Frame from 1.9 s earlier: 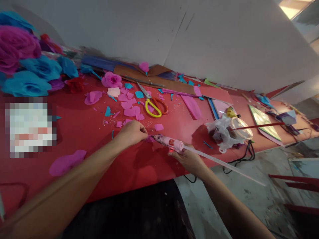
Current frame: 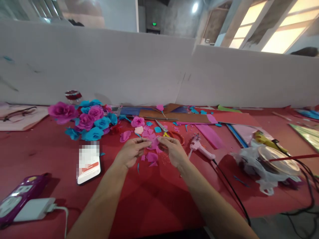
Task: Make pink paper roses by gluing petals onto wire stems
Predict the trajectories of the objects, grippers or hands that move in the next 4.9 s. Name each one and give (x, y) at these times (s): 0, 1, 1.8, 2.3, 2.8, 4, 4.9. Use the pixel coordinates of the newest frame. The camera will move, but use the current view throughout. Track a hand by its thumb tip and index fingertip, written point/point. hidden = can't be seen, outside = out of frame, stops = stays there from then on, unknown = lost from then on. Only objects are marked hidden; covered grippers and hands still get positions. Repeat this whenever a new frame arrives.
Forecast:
small pink paper piece: (154, 143) (164, 144) (163, 144) (162, 146) (162, 146) (161, 148) (160, 150)
left hand: (154, 143)/(150, 143) (162, 147)/(160, 144) (161, 148)/(159, 148) (161, 149)/(159, 150) (161, 145)/(159, 149) (159, 148)/(161, 150) (158, 149)/(159, 151)
right hand: (158, 138)/(158, 141) (168, 140)/(166, 143) (167, 141)/(165, 142) (165, 143)/(164, 143) (166, 142)/(165, 142) (165, 147)/(163, 147) (163, 148)/(161, 148)

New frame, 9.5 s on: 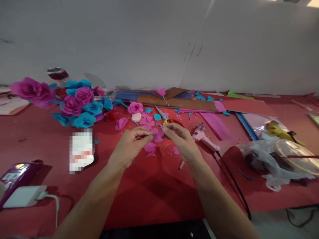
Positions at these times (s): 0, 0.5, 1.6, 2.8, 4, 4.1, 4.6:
small pink paper piece: (158, 137) (145, 139) stops
left hand: (156, 137)/(157, 137) (146, 126)/(144, 129) (148, 132)/(146, 135) (148, 132)/(146, 129) (148, 132)/(146, 131) stops
right hand: (163, 132)/(161, 134) (145, 148)/(145, 145) (146, 149)/(146, 151) (149, 146)/(148, 148) (145, 149)/(145, 146) stops

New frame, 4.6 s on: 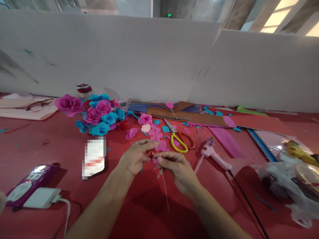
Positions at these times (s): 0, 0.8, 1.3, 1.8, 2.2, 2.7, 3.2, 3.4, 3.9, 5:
small pink paper piece: (157, 148) (158, 147) (157, 147) (159, 149) (156, 150) (157, 146) (155, 144) (153, 138) (154, 143) (155, 146)
thin wire stem: (163, 179) (167, 180) (165, 180) (171, 185) (161, 181) (165, 180) (165, 180) (167, 180) (168, 182) (162, 175)
left hand: (159, 144)/(157, 144) (159, 142)/(160, 144) (160, 144)/(157, 146) (160, 143)/(161, 145) (161, 144)/(157, 146) (160, 142)/(159, 143) (156, 141)/(151, 137) (152, 134)/(152, 135) (156, 142)/(152, 134) unknown

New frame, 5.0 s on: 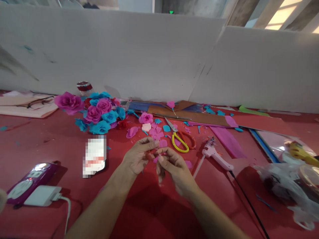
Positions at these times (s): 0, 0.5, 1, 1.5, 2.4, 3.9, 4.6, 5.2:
small pink paper piece: (157, 146) (158, 147) (158, 148) (157, 149) (155, 143) (158, 141) (156, 141) (144, 143)
thin wire stem: (163, 175) (170, 184) (162, 174) (159, 175) (159, 175) (162, 176) (161, 178) (157, 184)
right hand: (160, 157)/(157, 156) (160, 159)/(159, 160) (157, 159)/(157, 159) (157, 159)/(156, 161) (157, 159)/(157, 163) (159, 156)/(157, 160) (159, 157)/(157, 162) (152, 172)/(151, 180)

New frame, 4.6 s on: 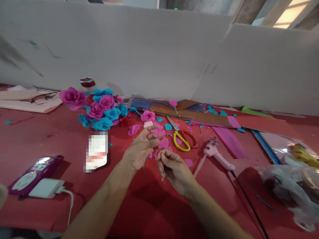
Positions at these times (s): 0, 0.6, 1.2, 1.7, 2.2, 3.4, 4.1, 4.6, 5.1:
scissors with yellow and red handles: (179, 135) (179, 135) (179, 135) (178, 135) (186, 137) (167, 149) (170, 150) (174, 140) (170, 132)
small pink paper piece: (158, 138) (146, 140) (148, 136) (125, 125) (128, 127) (142, 127) (145, 129) (138, 128) (148, 129)
thin wire stem: (163, 174) (159, 180) hidden hidden hidden hidden hidden hidden hidden
left hand: (162, 141)/(160, 129) (143, 128)/(145, 130) (142, 126)/(140, 128) (126, 121)/(123, 121) (128, 123)/(125, 124) (140, 126)/(137, 126) (143, 128)/(141, 128) (136, 124)/(134, 126) (152, 131)/(150, 128)
right hand: (161, 154)/(159, 159) (154, 168)/(152, 176) (212, 191)/(206, 196) (181, 142)/(181, 136) (176, 147)/(179, 141) (162, 145)/(160, 146) (164, 142)/(162, 144) (169, 137)/(171, 134) (169, 133)/(167, 131)

